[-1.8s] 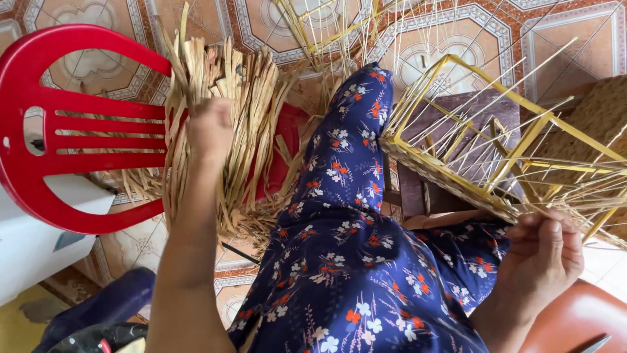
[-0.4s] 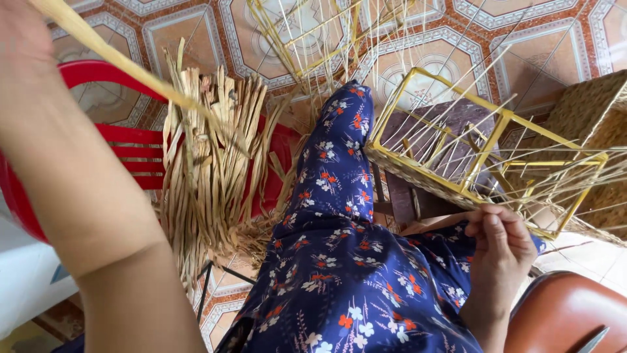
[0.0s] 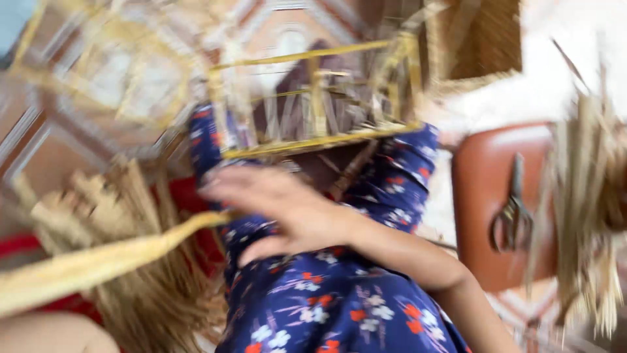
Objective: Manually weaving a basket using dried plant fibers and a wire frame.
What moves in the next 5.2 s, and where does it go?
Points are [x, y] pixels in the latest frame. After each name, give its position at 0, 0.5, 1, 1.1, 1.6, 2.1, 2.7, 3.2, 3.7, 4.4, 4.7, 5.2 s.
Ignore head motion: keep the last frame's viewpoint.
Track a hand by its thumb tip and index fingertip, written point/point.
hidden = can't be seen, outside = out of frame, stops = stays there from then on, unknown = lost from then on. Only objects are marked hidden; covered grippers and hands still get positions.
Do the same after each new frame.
thick twisted dried fiber strip: hidden [284, 175] [270, 167] [286, 165] [591, 154] [598, 193] stops
roll of brown tape: hidden outside outside outside outside outside outside outside outside outside outside [614, 176]
bunch of thin dried fiber strands: [593, 196] [593, 196] [593, 196] [593, 196] [593, 196] [593, 196] [593, 196] [593, 196] [593, 196] [602, 168] [599, 171] outside
right hand: [247, 261]/[220, 193] [399, 206]/[385, 204] [416, 232]/[400, 196] [407, 239]/[387, 202] [578, 229]/[572, 214] [572, 236]/[578, 242] [549, 233]/[548, 230] [572, 221]/[581, 224] [568, 218]/[563, 224] [581, 151]/[591, 149] [578, 162]/[583, 164] [582, 162]/[583, 157]

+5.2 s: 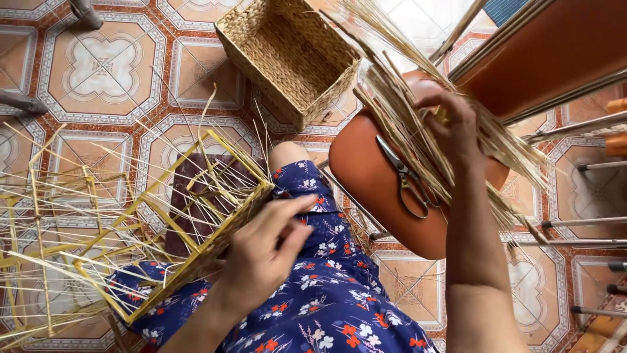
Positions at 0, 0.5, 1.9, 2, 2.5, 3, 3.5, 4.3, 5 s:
flat pale dried fiber strip: hidden hidden [154, 185] [131, 211] [168, 264] [155, 284] [179, 271] [209, 298] [176, 337]
roll of brown tape: [438, 116] [449, 140] stops
left hand: [307, 226]/[309, 198] [390, 161]/[391, 136] outside outside [43, 322]/[26, 302] outside outside [170, 318]/[171, 309] outside
right hand: [425, 108]/[422, 105] [394, 148]/[399, 139] [389, 154]/[391, 128] [329, 183]/[323, 152] [283, 221]/[282, 221] [330, 218]/[328, 223] [388, 173]/[386, 171] [232, 301]/[212, 276] [288, 229]/[284, 226]

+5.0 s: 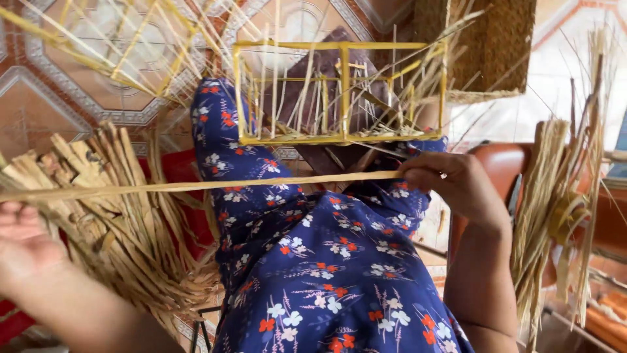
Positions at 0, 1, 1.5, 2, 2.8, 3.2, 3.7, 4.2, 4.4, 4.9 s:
flat pale dried fiber strip: [216, 184] [296, 177] [307, 179] [266, 187] [301, 182] [318, 189] [349, 189] [355, 177] [356, 170] [370, 192]
metal scissors: [511, 211] [511, 211] [511, 211] [511, 211] [513, 242] [529, 232] [463, 257] [372, 203] [373, 202] [417, 244]
left hand: outside/[8, 221] [178, 168]/[177, 155] [216, 196]/[221, 188] [114, 167]/[123, 161] [216, 146]/[225, 137] [294, 151]/[303, 141] [334, 163]/[337, 160] [346, 172]/[345, 167] [348, 173]/[348, 168] [363, 184]/[365, 176]
right hand: [405, 180]/[398, 173] [413, 275]/[389, 256] [340, 171]/[327, 167] [486, 218]/[483, 213] [517, 246]/[513, 230] [539, 254]/[532, 242] [434, 267]/[452, 214] [346, 236]/[373, 177] [348, 241]/[371, 181] [384, 258]/[403, 191]

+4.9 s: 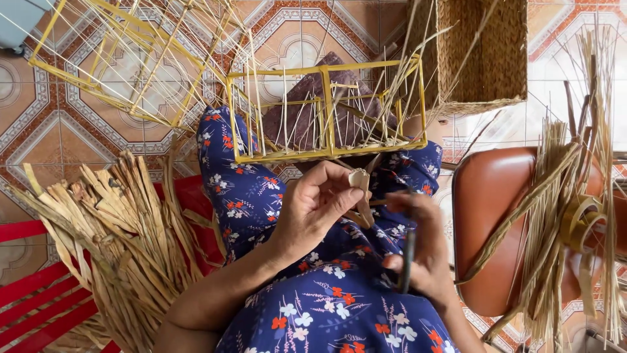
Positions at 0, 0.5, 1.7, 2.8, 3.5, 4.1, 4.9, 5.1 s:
flat pale dried fiber strip: [362, 201] [388, 204] [378, 191] [374, 200] [378, 196] [417, 228] [374, 208] [328, 208]
metal scissors: [408, 250] [400, 223] [442, 204] [442, 214] [534, 231] [498, 232] stops
left hand: [355, 193]/[358, 186] [384, 207]/[384, 192] [362, 202]/[369, 192] [366, 210]/[348, 194] [371, 201]/[377, 196] [374, 225]/[379, 222] [221, 188]/[220, 186] [241, 203]/[237, 201]
right hand: [380, 265]/[399, 200] [375, 264]/[404, 203] [455, 238]/[435, 187] [465, 244]/[441, 201] [527, 241]/[546, 226] [491, 232]/[486, 232] [552, 230]/[549, 230] [521, 217]/[519, 208]

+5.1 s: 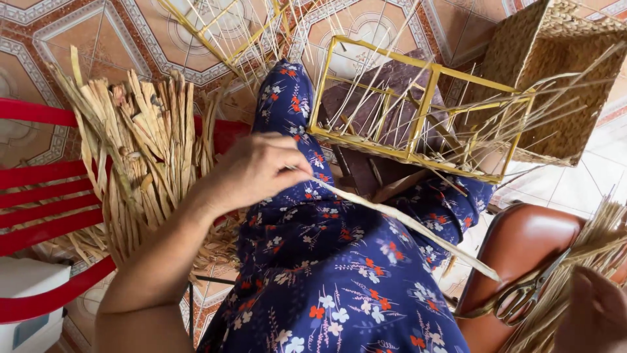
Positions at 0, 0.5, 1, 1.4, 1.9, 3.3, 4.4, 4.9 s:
flat pale dried fiber strip: [397, 214] [414, 224] [414, 221] [415, 221] [414, 220] [409, 223] [406, 221] [403, 219]
left hand: [308, 177]/[303, 174] [299, 142]/[302, 133] [299, 128]/[325, 103] [312, 102]/[322, 101] [286, 118]/[306, 93] [320, 143]/[313, 123] [322, 140]/[316, 125] [309, 138]/[322, 122]
right hand: [561, 284]/[563, 275] [341, 181]/[340, 179] [343, 177]/[342, 184] [343, 178]/[341, 185] [341, 174]/[339, 182] [333, 161]/[330, 170] [331, 155]/[323, 160] [335, 147]/[325, 153]

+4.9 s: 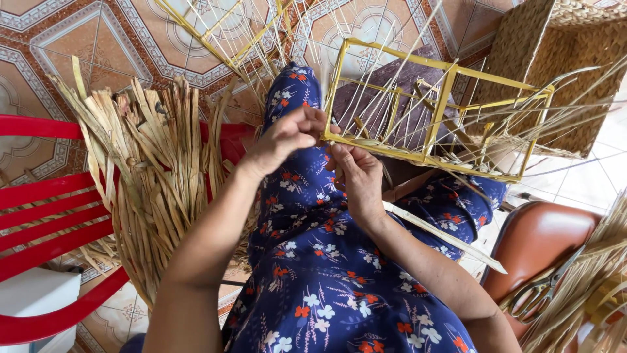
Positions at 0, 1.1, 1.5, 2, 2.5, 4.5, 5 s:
flat pale dried fiber strip: [411, 218] [414, 214] [414, 218] [413, 220] [420, 226] [448, 26] [415, 47]
left hand: [314, 138]/[327, 121] [338, 121]/[329, 122] [320, 125]/[330, 121] [324, 124]/[331, 127] [300, 139]/[310, 131] [338, 135]/[336, 126] [343, 134]/[336, 127]
right hand: [340, 147]/[330, 153] [340, 157]/[339, 153] [335, 165]/[345, 140] [336, 166]/[340, 135] [338, 187]/[347, 174] unknown

